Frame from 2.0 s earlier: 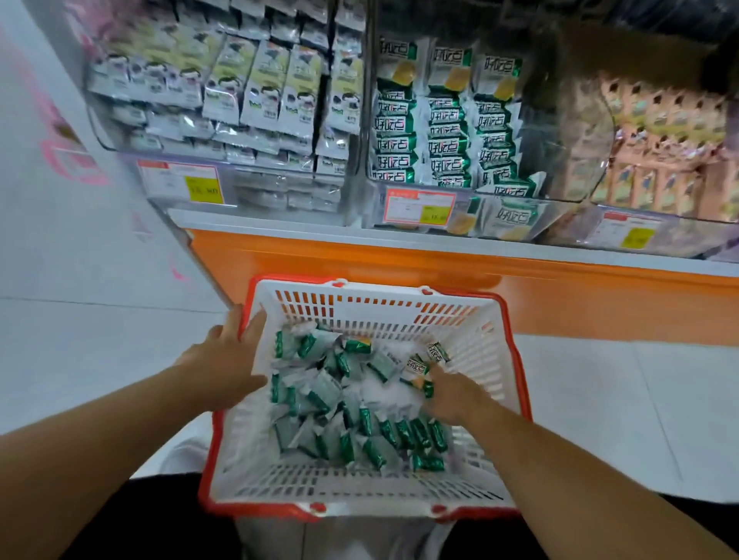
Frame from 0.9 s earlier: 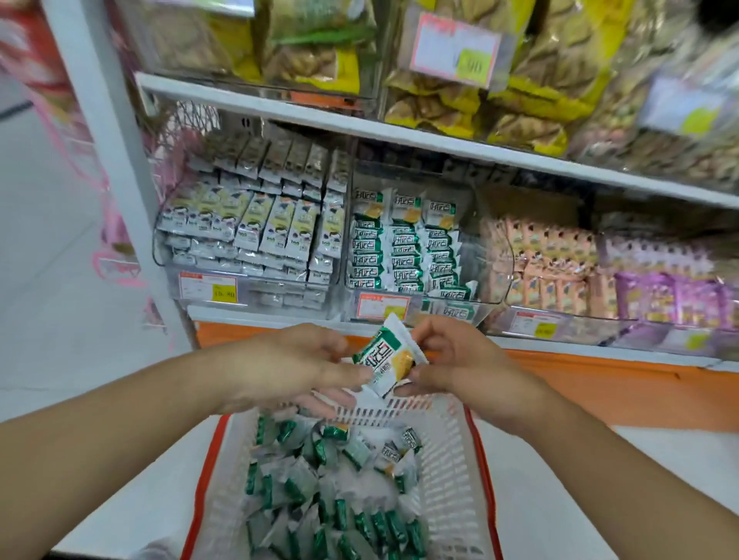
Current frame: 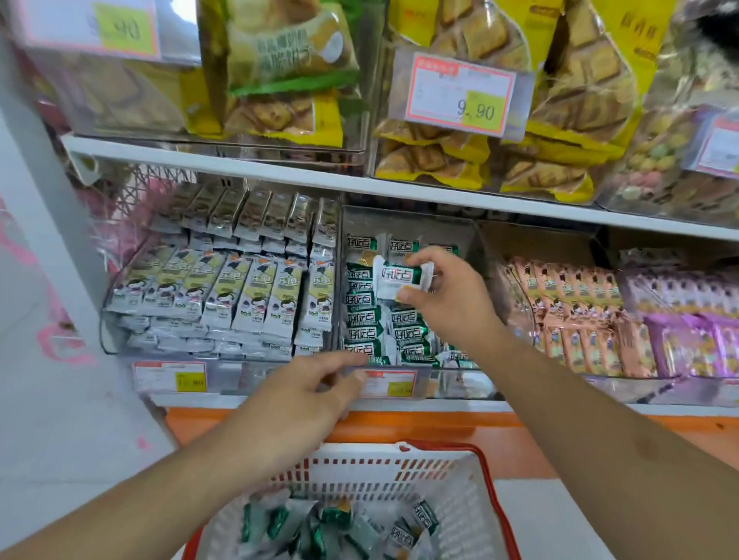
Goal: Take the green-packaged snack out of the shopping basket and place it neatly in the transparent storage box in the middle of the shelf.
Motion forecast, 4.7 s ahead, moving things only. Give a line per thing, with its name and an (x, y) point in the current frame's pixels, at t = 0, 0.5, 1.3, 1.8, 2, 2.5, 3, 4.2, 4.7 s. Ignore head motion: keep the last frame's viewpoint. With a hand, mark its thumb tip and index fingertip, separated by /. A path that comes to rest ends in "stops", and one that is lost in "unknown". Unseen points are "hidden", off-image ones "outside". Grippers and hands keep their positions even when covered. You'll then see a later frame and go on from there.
green and white snack packet: (401, 279) (361, 254) stops
green and white snack packet: (400, 538) (400, 538) (400, 538) (400, 538) (397, 546) (395, 485) (421, 364) (403, 259) (403, 259)
left hand: (366, 367)/(378, 349) (365, 361)/(373, 342) (328, 444)/(323, 465) (264, 543)/(222, 463) (270, 543)/(227, 461) (367, 500)/(339, 488) (404, 366)/(394, 339) (379, 372)/(393, 361) (267, 481)/(239, 462)
right hand: (400, 289)/(408, 266) (353, 265)/(364, 245) (384, 445)/(384, 442) outside/(412, 529) outside/(420, 546) (408, 490)/(426, 472) (421, 380)/(425, 341) (423, 294)/(416, 272) (386, 553)/(369, 516)

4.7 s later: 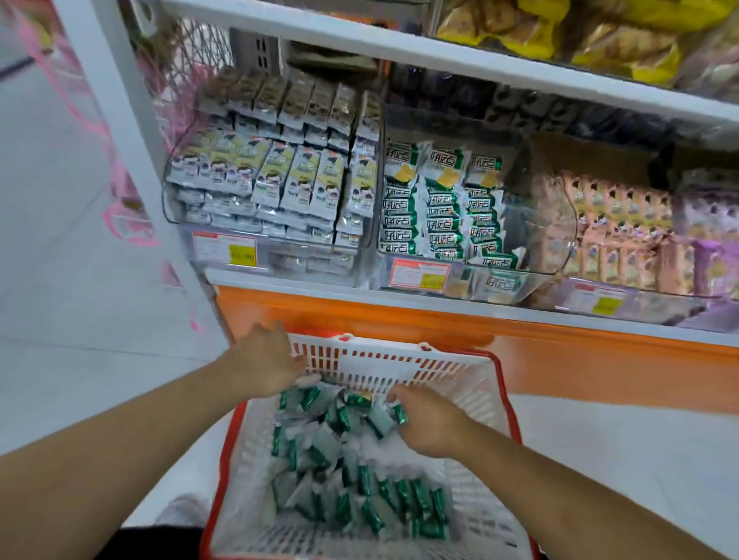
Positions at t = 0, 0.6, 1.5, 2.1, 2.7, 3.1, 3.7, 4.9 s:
green and white snack packet: (358, 400) (354, 396) (467, 292) (494, 171) (496, 174) (489, 176) stops
green and white snack packet: (433, 413) (433, 413) (433, 413) (433, 413) (433, 413) (433, 413) (425, 411) (414, 344)
left hand: (306, 353)/(281, 339) (298, 385)/(248, 355) (460, 298)/(449, 289) (493, 172)/(484, 171) (497, 173)/(492, 161) (507, 234)/(514, 238) (291, 397)/(266, 341) (419, 348)/(412, 343)
right hand: (404, 425)/(390, 399) (354, 406)/(363, 406) (468, 310)/(473, 267) (534, 257)/(581, 187) (530, 254)/(578, 184) (545, 261)/(559, 214) (423, 412)/(425, 399) (424, 356)/(424, 321)

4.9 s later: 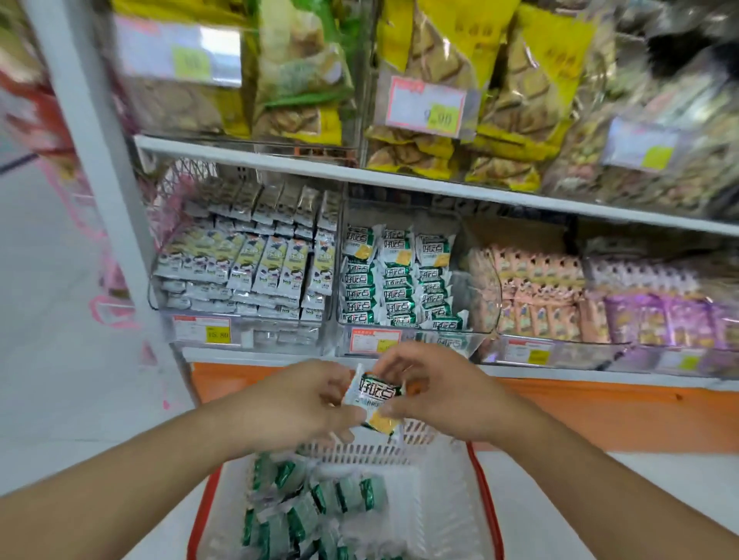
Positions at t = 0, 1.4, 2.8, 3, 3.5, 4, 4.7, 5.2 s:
green and white snack packet: (375, 403) (360, 251) stops
green and white snack packet: (372, 493) (372, 493) (373, 457) (375, 417) (387, 335) (401, 256) (396, 260) (396, 260)
left hand: (372, 406)/(368, 402) (359, 334)/(372, 306) (242, 456)/(231, 449) (321, 444)/(292, 455) (386, 334)/(354, 346) (381, 315)/(382, 309) (378, 319)/(384, 303) (299, 405)/(297, 406)
right hand: (378, 413)/(376, 381) (382, 261)/(385, 241) (362, 460)/(360, 430) (366, 428)/(360, 393) (386, 353)/(392, 316) (400, 264)/(406, 244) (405, 267)/(405, 243) (367, 452)/(363, 438)

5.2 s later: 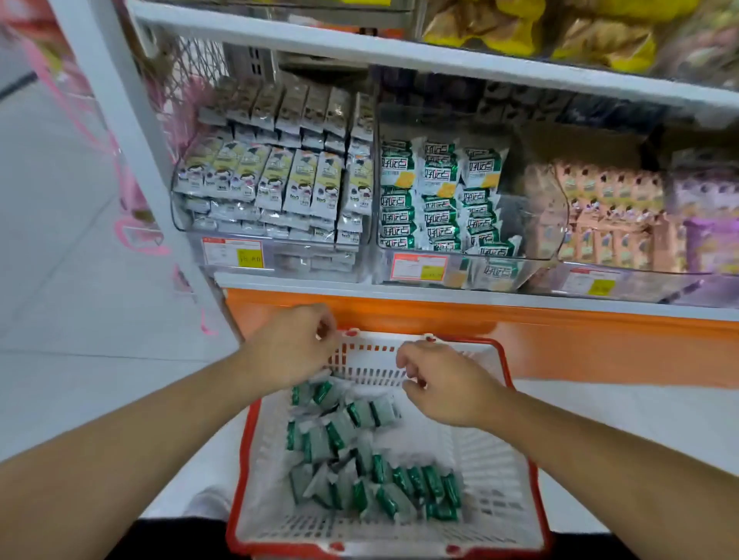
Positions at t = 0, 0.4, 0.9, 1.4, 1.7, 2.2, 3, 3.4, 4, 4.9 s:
green and white snack packet: (383, 411) (383, 411) (393, 413) (397, 347) (427, 285) (481, 194) (477, 180) (483, 182) stops
green and white snack packet: hidden hidden hidden hidden hidden hidden hidden (337, 393) (337, 392) (415, 281)
left hand: (338, 334)/(335, 335) (293, 384)/(260, 348) (305, 394)/(263, 341) (366, 331)/(346, 355) (426, 289)/(426, 291) (437, 251)/(442, 229) (429, 261)/(444, 229) (339, 344)/(341, 335) (288, 388)/(259, 362) (416, 294)/(407, 279)
right hand: (406, 380)/(402, 367) (380, 424)/(377, 387) (392, 423)/(405, 390) (417, 368)/(403, 327) (430, 312)/(439, 269) (469, 202)/(481, 172) (490, 181)/(485, 147) (411, 387)/(390, 370) (339, 392)/(345, 391) (417, 299)/(420, 259)

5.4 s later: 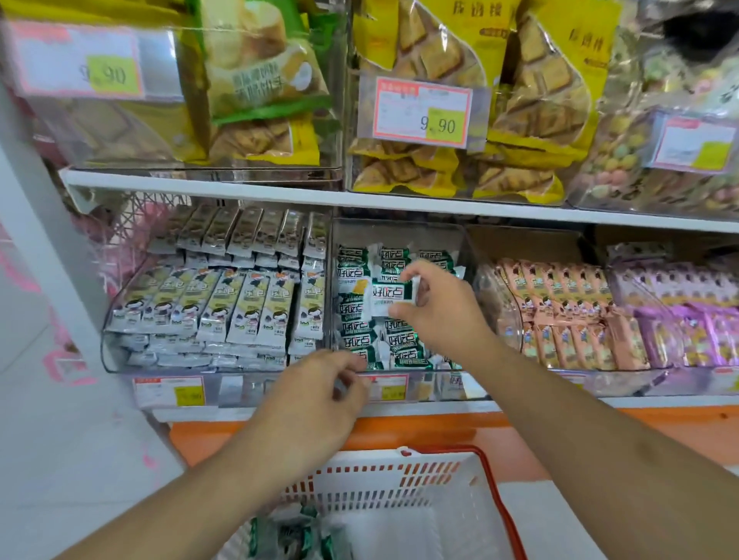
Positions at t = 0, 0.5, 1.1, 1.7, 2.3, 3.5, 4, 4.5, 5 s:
green and white snack packet: (390, 296) (358, 291) (359, 298) stops
green and white snack packet: hidden hidden hidden (312, 548) (325, 512) (398, 291) stops
left hand: (369, 373)/(376, 358) (364, 360)/(374, 368) (324, 429)/(320, 465) (265, 503)/(248, 492) (315, 529)/(274, 530) (373, 376)/(378, 364) (365, 387)/(372, 377) (277, 471)/(274, 458) (270, 542)/(219, 468)
right hand: (387, 305)/(400, 284) (350, 300)/(364, 272) (359, 451)/(365, 453) outside/(302, 550) (326, 526)/(319, 490) (396, 297)/(400, 278) (411, 310)/(412, 287) (372, 504)/(368, 487) outside

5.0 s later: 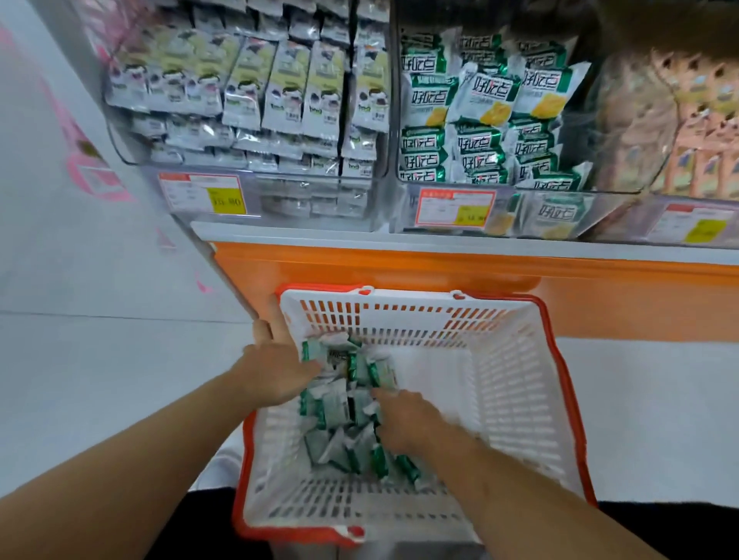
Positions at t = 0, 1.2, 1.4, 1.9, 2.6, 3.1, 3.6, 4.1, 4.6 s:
green and white snack packet: (375, 410) (449, 245) (489, 181) (550, 91) (539, 104) (544, 109) stops
green and white snack packet: (382, 373) (382, 373) (382, 373) (382, 373) (382, 373) (382, 373) (382, 373) (385, 371) (439, 284)
left hand: (324, 358)/(269, 294) (452, 254)/(438, 213) (503, 183)/(494, 129) (494, 184)/(498, 146) (490, 186)/(503, 146) (383, 281)/(382, 280) (328, 369)/(281, 303) (317, 377)/(281, 303) (439, 282)/(425, 279)
right hand: (381, 429)/(375, 390) (474, 275)/(464, 207) (476, 200)/(492, 138) (556, 94)/(577, 48) (555, 106)/(565, 55) (435, 331)/(438, 316) (371, 401)/(369, 351) (385, 390)/(382, 351) (462, 310)/(443, 246)

